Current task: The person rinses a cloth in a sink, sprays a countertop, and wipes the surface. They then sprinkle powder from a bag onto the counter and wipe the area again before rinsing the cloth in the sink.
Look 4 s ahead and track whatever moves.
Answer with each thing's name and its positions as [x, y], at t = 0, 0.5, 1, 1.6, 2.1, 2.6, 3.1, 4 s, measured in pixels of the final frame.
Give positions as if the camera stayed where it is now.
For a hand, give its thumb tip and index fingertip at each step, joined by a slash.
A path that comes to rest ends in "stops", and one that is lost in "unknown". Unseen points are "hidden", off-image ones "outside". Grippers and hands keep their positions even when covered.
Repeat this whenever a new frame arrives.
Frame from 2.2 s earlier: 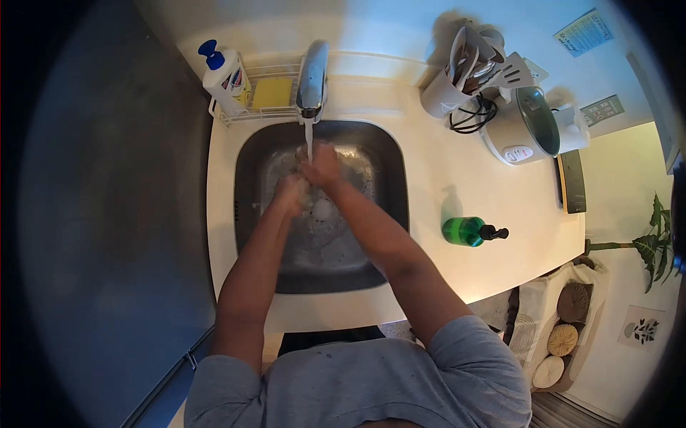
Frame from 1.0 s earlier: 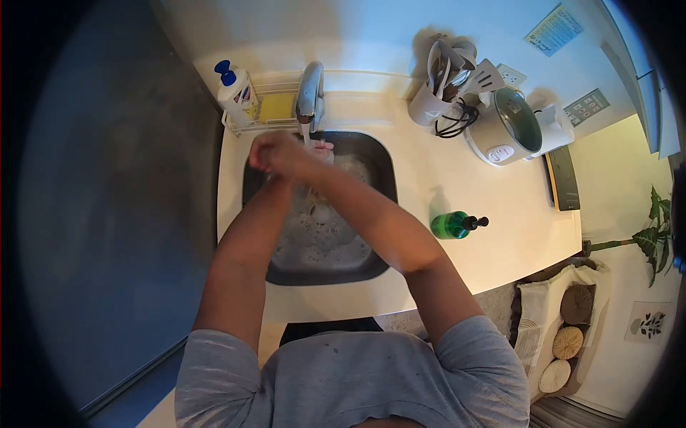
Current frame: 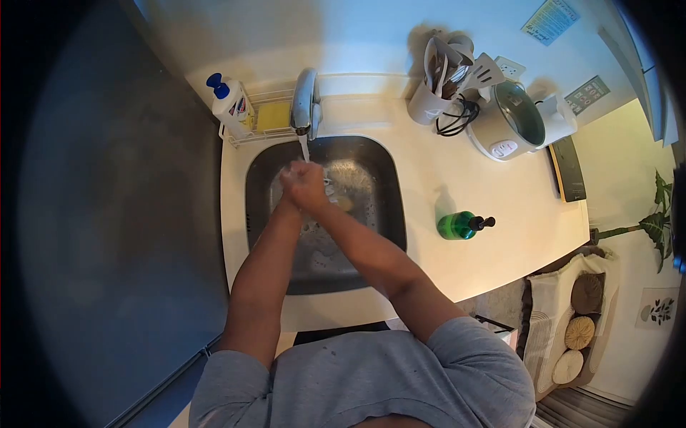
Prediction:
beige cloth: [292, 175] [311, 203] [304, 186] [291, 186] [313, 182] [296, 179] [298, 182] [303, 187]
left hand: [299, 163]/[310, 159] [313, 176]/[310, 163] [282, 169]/[294, 165] [303, 171]/[311, 169] [308, 162]/[308, 158] [284, 172]/[304, 165] [312, 178]/[319, 171] [280, 169]/[296, 168]
right hand: [288, 169]/[290, 176] [290, 170]/[298, 167] [321, 168]/[314, 170] [295, 169]/[300, 171] [307, 168]/[309, 164] [288, 185]/[288, 185] [289, 180]/[294, 173] [318, 171]/[309, 169]

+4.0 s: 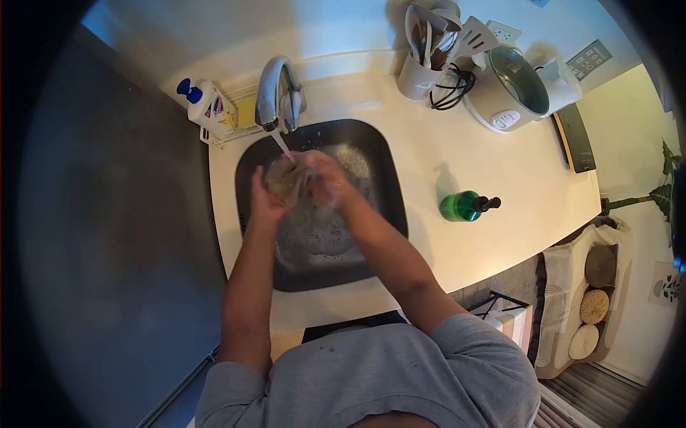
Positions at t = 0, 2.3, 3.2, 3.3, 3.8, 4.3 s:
beige cloth: [289, 181] [305, 179] [283, 179] [305, 186] [283, 170] [305, 177]
left hand: [265, 165]/[283, 161] [291, 156]/[303, 159] [295, 160]/[307, 154] [293, 156]/[300, 156] [235, 155]/[243, 144] [298, 164]/[303, 161]
right hand: [302, 163]/[293, 163] [301, 149]/[309, 154] [275, 179]/[283, 172] [302, 142]/[310, 149] [320, 191]/[323, 177] [297, 152]/[304, 148]

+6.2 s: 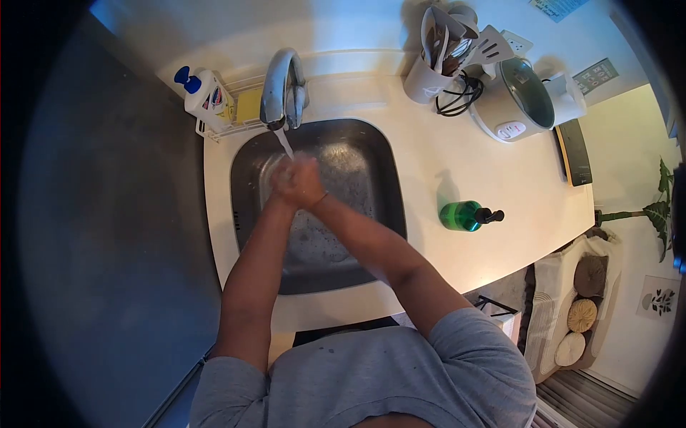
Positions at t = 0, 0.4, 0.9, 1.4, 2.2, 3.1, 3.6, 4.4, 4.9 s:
beige cloth: [282, 174] [272, 171] [287, 179] [300, 186] [276, 180] [304, 186] [310, 180] [321, 170] [288, 174]
left hand: [297, 172]/[292, 164] [282, 154]/[295, 150] [290, 155]/[302, 153] [289, 151]/[306, 156] [269, 164]/[287, 153] [293, 154]/[306, 155] [290, 153]/[305, 150] [309, 167]/[295, 145] [272, 162]/[284, 148]
right hand: [276, 175]/[285, 173] [273, 172]/[279, 175] [266, 182]/[274, 176] [288, 153]/[295, 152] [267, 185]/[274, 177] [287, 157]/[294, 156] [281, 163]/[288, 163] [313, 139]/[312, 141] [296, 141]/[296, 148]

